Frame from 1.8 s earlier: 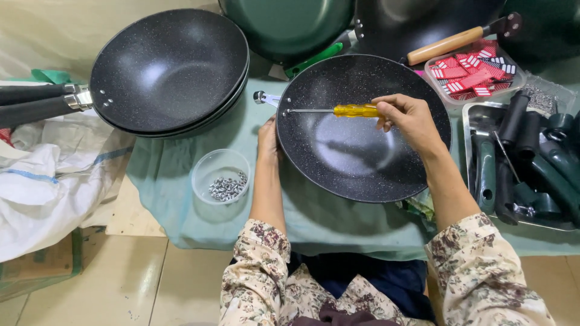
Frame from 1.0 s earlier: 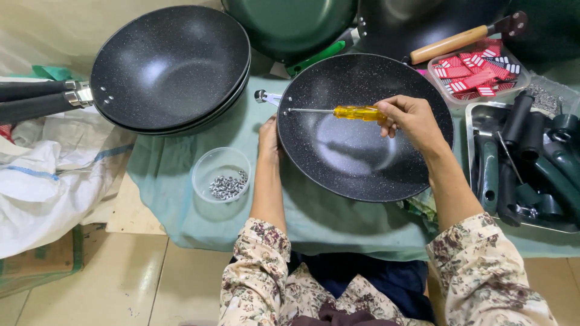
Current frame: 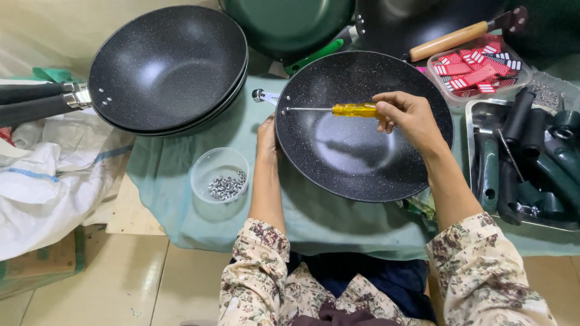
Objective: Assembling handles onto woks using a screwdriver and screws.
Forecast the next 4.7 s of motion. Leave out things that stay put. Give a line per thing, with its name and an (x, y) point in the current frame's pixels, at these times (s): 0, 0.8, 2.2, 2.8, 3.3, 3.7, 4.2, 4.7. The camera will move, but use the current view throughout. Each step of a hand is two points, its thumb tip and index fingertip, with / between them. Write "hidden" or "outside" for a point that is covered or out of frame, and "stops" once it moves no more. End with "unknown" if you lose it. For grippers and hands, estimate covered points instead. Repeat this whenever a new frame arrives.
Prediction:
right hand: (378, 106)/(374, 99) (383, 102)/(380, 93) (380, 98)/(376, 92) (376, 113)/(374, 105) (374, 119)/(370, 108) (375, 112)/(371, 102) (371, 103)/(370, 95) (376, 103)/(373, 98)

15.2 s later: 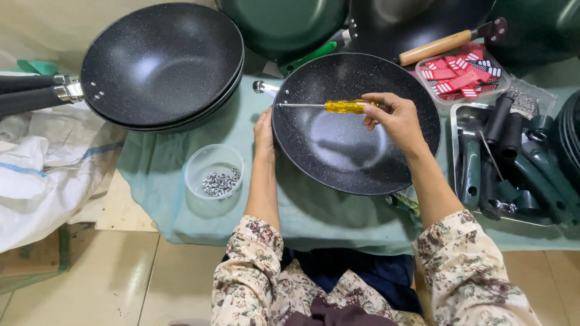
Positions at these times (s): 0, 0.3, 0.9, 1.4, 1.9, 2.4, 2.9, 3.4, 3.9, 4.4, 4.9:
black speckled wok with metal bracket: (356, 124) (358, 123) (356, 120) (356, 120) (356, 120) (354, 122) (325, 121) (329, 121) (329, 111) (324, 110) (330, 111)
yellow-handled screwdriver: (337, 107) (339, 105) (349, 107) (502, 185) (472, 183) (448, 180) (453, 189) stops
left hand: (274, 107)/(276, 107) (272, 107)/(280, 106) (312, 116)/(313, 100) (473, 201)/(482, 183) (456, 195)/(468, 187) (396, 191)/(402, 182) (253, 172)/(271, 164) (299, 171)/(299, 159) (279, 142)/(278, 160) (265, 129)/(264, 145) (332, 140)/(333, 141)
right hand: (364, 108)/(364, 97) (365, 106)/(364, 97) (378, 106)/(377, 98) (523, 219)/(536, 218) (438, 205)/(447, 204) (436, 200)/(438, 195) (400, 166)/(394, 154) (323, 191)/(336, 187) (344, 176)/(349, 161) (340, 175)/(345, 163) (377, 169)/(375, 160)

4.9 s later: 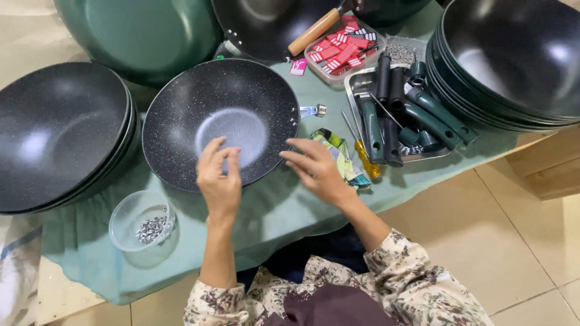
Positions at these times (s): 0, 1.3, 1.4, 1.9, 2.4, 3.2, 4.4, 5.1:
black wok handle: (396, 88) (384, 109) (381, 112) (379, 118) (365, 109) (353, 103) stops
left hand: (234, 151)/(237, 151) (333, 117)/(328, 117) (326, 114)/(320, 118) (314, 112)/(317, 119) (314, 111)/(317, 119) (313, 109)/(315, 119) (325, 109)/(326, 110) (324, 109)/(325, 112)
right hand: (287, 161)/(281, 154) (412, 112)/(417, 99) (413, 114)/(415, 100) (413, 113)/(409, 103) (394, 105)/(396, 95) (380, 92)/(380, 79) (428, 125)/(423, 121) (418, 130)/(418, 122)

